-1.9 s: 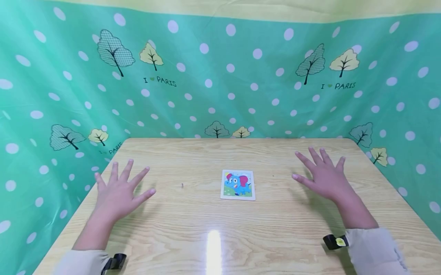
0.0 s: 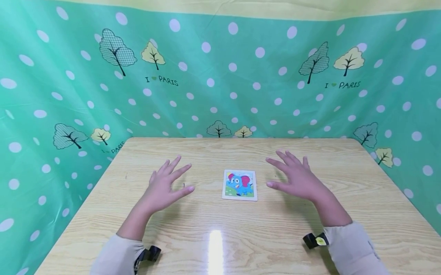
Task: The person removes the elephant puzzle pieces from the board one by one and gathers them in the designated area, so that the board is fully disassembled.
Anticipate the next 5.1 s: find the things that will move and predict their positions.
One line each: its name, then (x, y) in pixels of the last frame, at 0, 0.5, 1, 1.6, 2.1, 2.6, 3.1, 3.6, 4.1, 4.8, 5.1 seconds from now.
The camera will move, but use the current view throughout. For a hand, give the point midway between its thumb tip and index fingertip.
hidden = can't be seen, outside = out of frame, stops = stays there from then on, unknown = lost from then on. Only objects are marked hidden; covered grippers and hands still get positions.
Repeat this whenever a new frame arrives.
left hand: (188, 177) (201, 177) (210, 177) (219, 182) (222, 182) stops
right hand: (266, 172) (255, 179) (247, 180) (240, 183) (237, 186) (237, 187) (236, 185) (233, 184) stops

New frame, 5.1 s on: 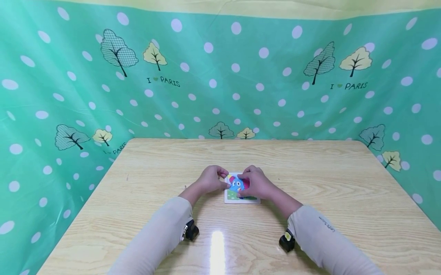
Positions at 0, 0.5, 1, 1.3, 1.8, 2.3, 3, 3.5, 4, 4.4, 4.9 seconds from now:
yellow puzzle piece with red ear: (232, 179) (232, 179) (232, 179) (232, 178) (231, 177) (229, 175) (217, 170) (205, 162) (201, 161) stops
left hand: (227, 182) (226, 181) (227, 181) (227, 181) (227, 179) (224, 176) (213, 171) (200, 163) (196, 162) stops

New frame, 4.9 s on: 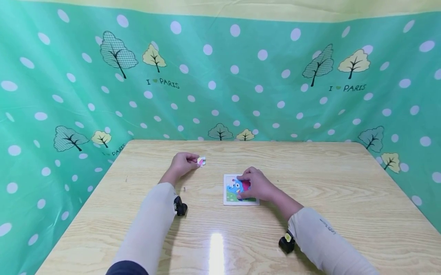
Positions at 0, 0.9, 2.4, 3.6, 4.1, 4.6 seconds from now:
left hand: (196, 162) (198, 163) (210, 172) (228, 187) (227, 190) (226, 192)

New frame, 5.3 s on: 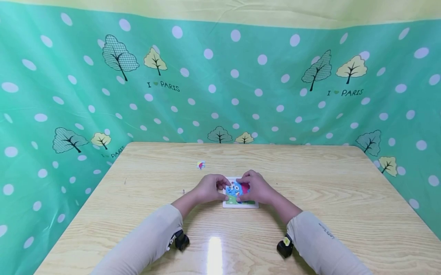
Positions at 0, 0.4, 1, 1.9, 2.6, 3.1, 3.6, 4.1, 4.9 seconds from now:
blue puzzle piece with elephant trunk: (230, 190) (230, 191) (230, 191) (231, 190) (231, 191) (228, 189) (217, 183) (208, 175) (197, 167)
left hand: (227, 195) (227, 193) (227, 193) (227, 190) (227, 194) (222, 191) (211, 186) (202, 177) (190, 169)

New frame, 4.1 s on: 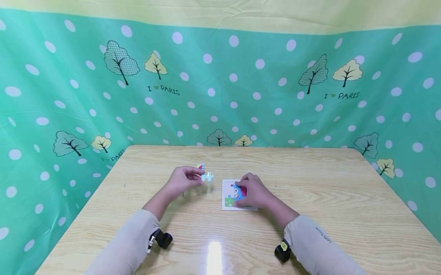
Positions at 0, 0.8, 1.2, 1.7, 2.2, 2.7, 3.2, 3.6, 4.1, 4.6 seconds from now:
blue puzzle piece with elephant trunk: (207, 177) (196, 169) (191, 166) stops
left hand: (201, 179) (189, 171) (184, 169) (181, 167) (182, 167) (182, 167) (182, 167) (183, 167) (188, 168) (197, 171)

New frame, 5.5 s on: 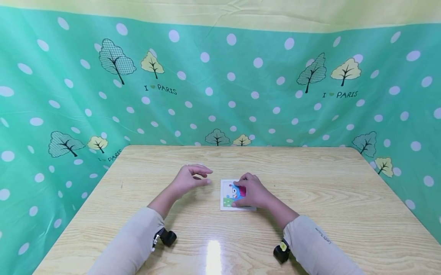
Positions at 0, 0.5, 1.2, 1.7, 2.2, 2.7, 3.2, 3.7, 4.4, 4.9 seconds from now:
green grass puzzle piece: (227, 202) (227, 202) (227, 202) (227, 202) (227, 202) (230, 202) (230, 200) (227, 200) (217, 193) (207, 186)
left hand: (208, 178) (218, 186) (227, 202) (227, 203) (226, 203) (227, 203) (226, 202) (224, 200) (213, 193) (203, 185)

